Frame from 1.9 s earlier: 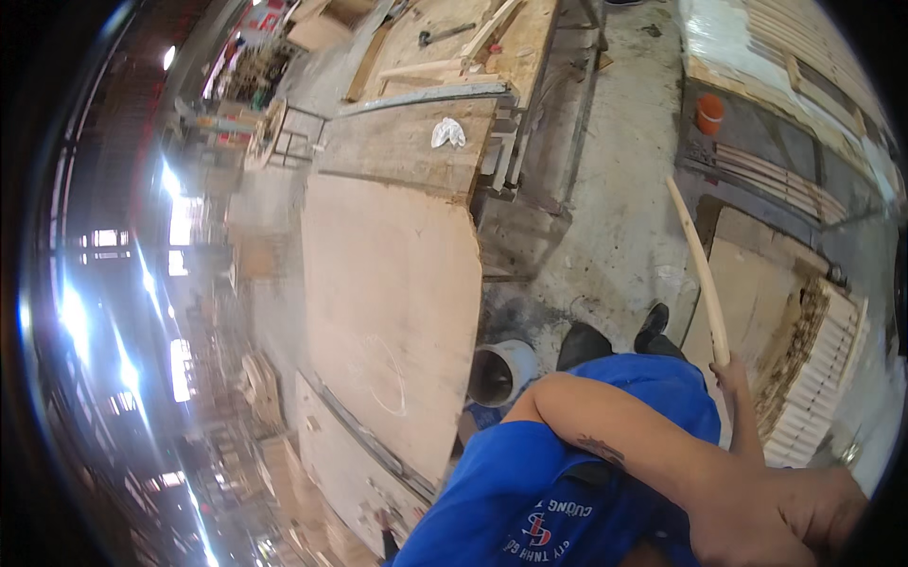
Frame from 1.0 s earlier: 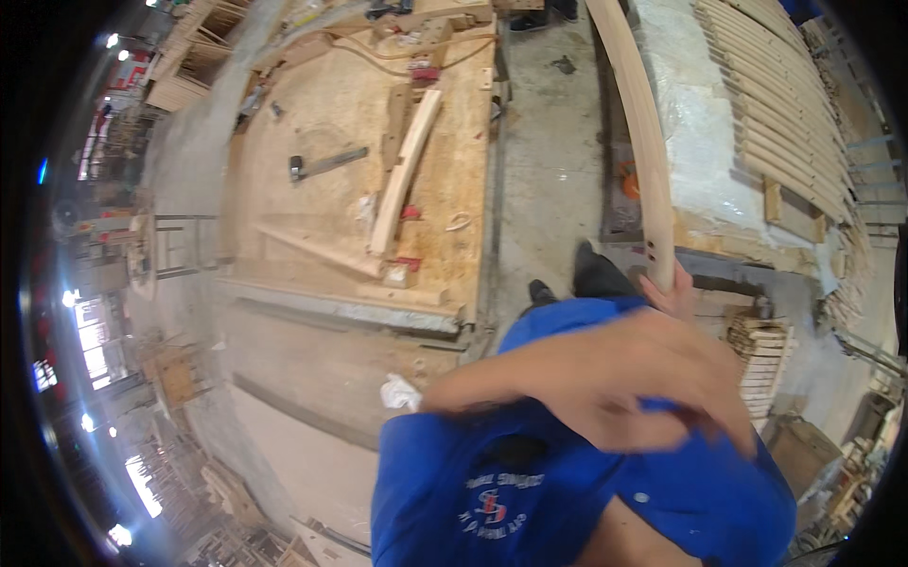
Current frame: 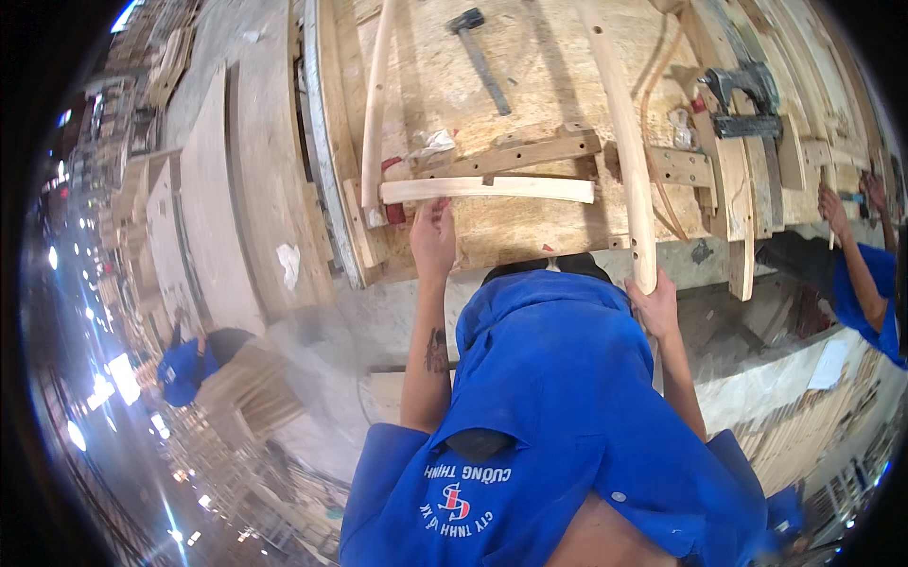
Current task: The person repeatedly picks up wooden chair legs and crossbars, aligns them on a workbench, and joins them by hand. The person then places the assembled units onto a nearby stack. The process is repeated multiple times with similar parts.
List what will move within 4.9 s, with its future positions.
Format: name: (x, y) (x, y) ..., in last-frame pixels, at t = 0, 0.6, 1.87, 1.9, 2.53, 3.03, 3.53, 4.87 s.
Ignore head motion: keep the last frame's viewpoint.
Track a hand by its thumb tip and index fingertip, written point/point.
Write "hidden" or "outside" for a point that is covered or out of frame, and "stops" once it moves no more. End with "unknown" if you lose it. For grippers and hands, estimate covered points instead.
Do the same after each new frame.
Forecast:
long curved wooden chair leg: (624, 128) (605, 82) (624, 109) (625, 107) (609, 100) (532, 108) (514, 75) outside
short wooden chair leg: (376, 92) (376, 92) (376, 92) (376, 92) (375, 105) (384, 111) (356, 124) outside
notched wooden crossbar: (487, 187) (480, 188) (502, 181) stops
left hand: (457, 208)/(450, 201) (443, 194)/(459, 197) (466, 186)/(479, 183) (466, 185)/(479, 182) (398, 151)/(397, 154) (401, 136)/(390, 141) (379, 134)/(372, 137) (389, 122)/(395, 86)
right hand: (628, 283)/(639, 268) (622, 267)/(634, 257) (653, 288)/(668, 270) (653, 287)/(669, 270) (643, 262)/(658, 244) (623, 265)/(637, 246) (559, 179)/(582, 159) (596, 218)/(618, 184)

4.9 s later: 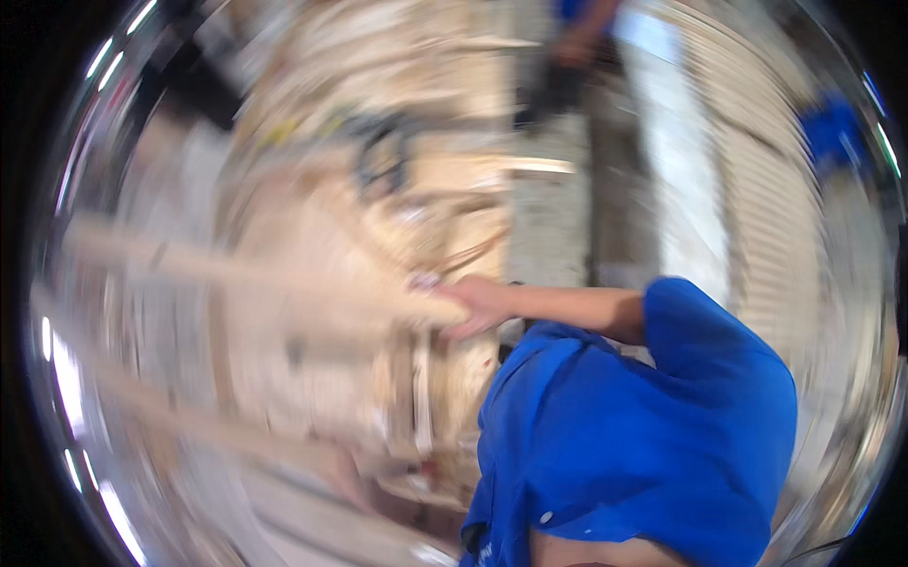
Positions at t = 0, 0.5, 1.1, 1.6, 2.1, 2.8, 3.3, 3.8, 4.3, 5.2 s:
long curved wooden chair leg: (270, 281) (710, 189) (822, 430) (803, 544) (831, 497) (792, 515) (841, 404) (830, 444) (795, 403) (800, 385)
short wooden chair leg: (199, 422) (685, 122) (897, 271) (887, 259) (889, 303) (890, 372) (851, 379) (830, 380) (817, 381) (805, 392)
left hand: (337, 445)/(317, 429) (550, 321)/(553, 275) (816, 305)/(834, 279) (896, 254)/(896, 236) (891, 289)/(885, 282) (864, 366)/(863, 360) (834, 375)/(837, 365) (814, 382)/(815, 371) (802, 374)/(803, 363) (796, 376)/(788, 373)
right hand: (450, 338)/(431, 308) (654, 369)/(671, 349) (762, 522)/(784, 519) unknown

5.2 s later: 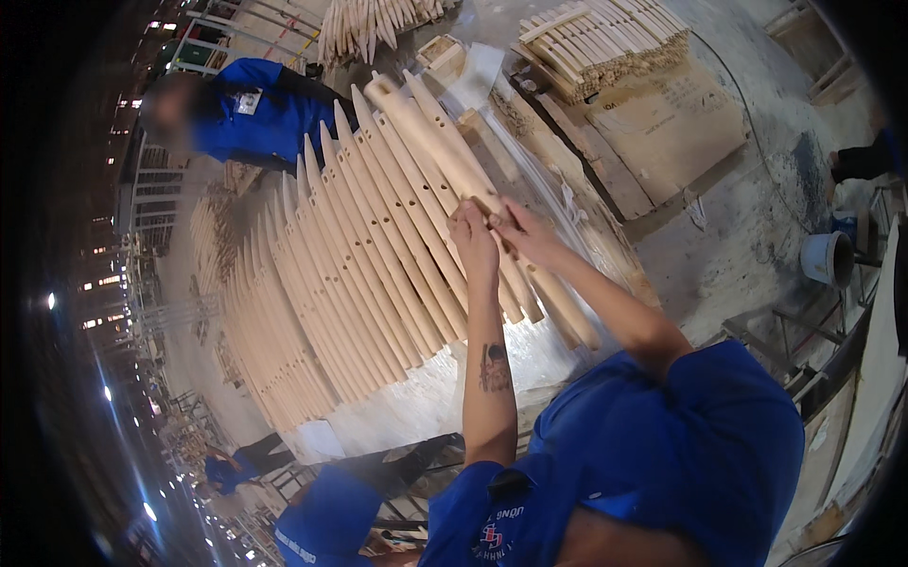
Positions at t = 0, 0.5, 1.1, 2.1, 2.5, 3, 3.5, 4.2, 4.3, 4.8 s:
long curved wooden chair leg: (467, 159) (496, 206) (496, 206) (496, 206) (496, 206) hidden hidden hidden hidden hidden
short wooden chair leg: (478, 198) (513, 177) (502, 181) (502, 181) (502, 181) hidden hidden hidden hidden hidden
long curved wooden chair leg: (426, 198) (426, 198) (426, 198) (449, 220) (448, 239) (358, 427) outside outside outside outside
short wooden chair leg: (474, 201) (474, 201) (474, 201) (475, 231) (477, 250) (358, 434) outside outside outside outside
left hand: (469, 202)/(477, 200) (521, 325)/(530, 327) (503, 315)/(517, 305) (502, 331)/(512, 328) (518, 374)/(525, 368) (537, 451)/(507, 465) outside unknown
right hand: (493, 220)/(504, 194) (488, 181)/(508, 157) (521, 205)/(525, 174) (461, 220)/(453, 227) (458, 253)/(449, 258) (467, 467)/(439, 454) outside outside outside outside

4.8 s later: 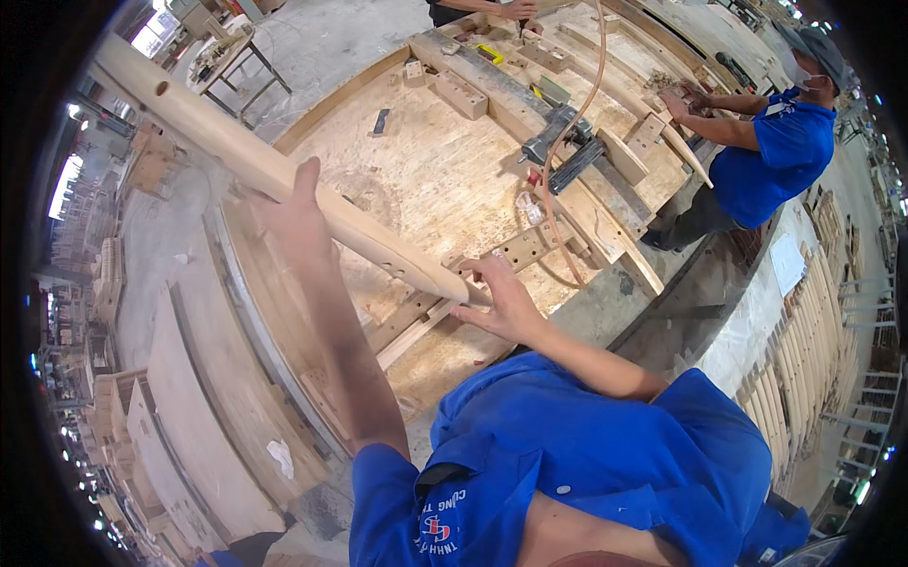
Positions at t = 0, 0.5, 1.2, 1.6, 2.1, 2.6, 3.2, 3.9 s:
long curved wooden chair leg: (291, 184) (349, 183) (448, 173) (460, 201) (473, 208) (485, 185) (472, 197) (470, 200)
short wooden chair leg: (319, 215) (304, 185) (324, 229) stops
left hand: (309, 157)/(263, 165) (306, 177)/(304, 181) (338, 245)/(313, 243) (367, 285)/(364, 283) (432, 313)/(431, 311) (385, 164)/(365, 161) (393, 132)/(381, 116) (424, 294)/(426, 296)
right hand: (456, 308)/(462, 268) (427, 298)/(434, 266) (482, 277)/(492, 272) (513, 311)/(530, 301) (525, 310)/(539, 298) (522, 307)/(535, 296) (507, 299)/(520, 290) (528, 310)/(540, 296)

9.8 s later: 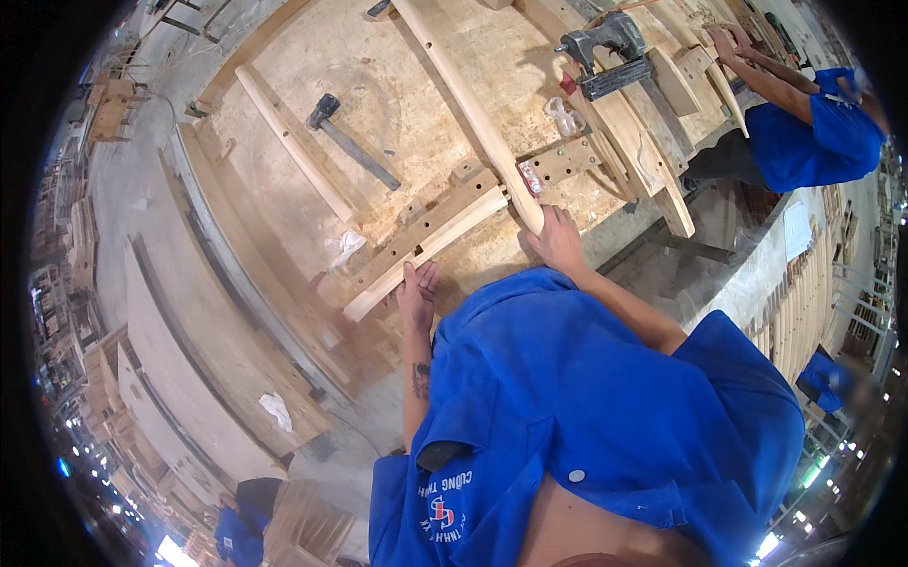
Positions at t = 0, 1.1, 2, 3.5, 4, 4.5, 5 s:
notched wooden crossbar: (424, 252) (428, 247) (430, 243) (429, 242) (427, 256) (487, 356) (86, 308)
long curved wooden chair leg: (475, 116) (478, 118) (477, 115) (478, 115) (504, 120) (679, 201) (863, 247)
left hand: (404, 262)/(417, 260) (411, 257)/(422, 254) (412, 255)/(424, 253) (409, 253)/(421, 245) (406, 266)/(417, 249) (411, 421)/(428, 351) unknown
right hand: (529, 232)/(542, 209) (531, 229)/(547, 213) (532, 229)/(547, 214) (528, 228)/(541, 213) (552, 244)/(564, 224) (745, 249)/(741, 175) unknown

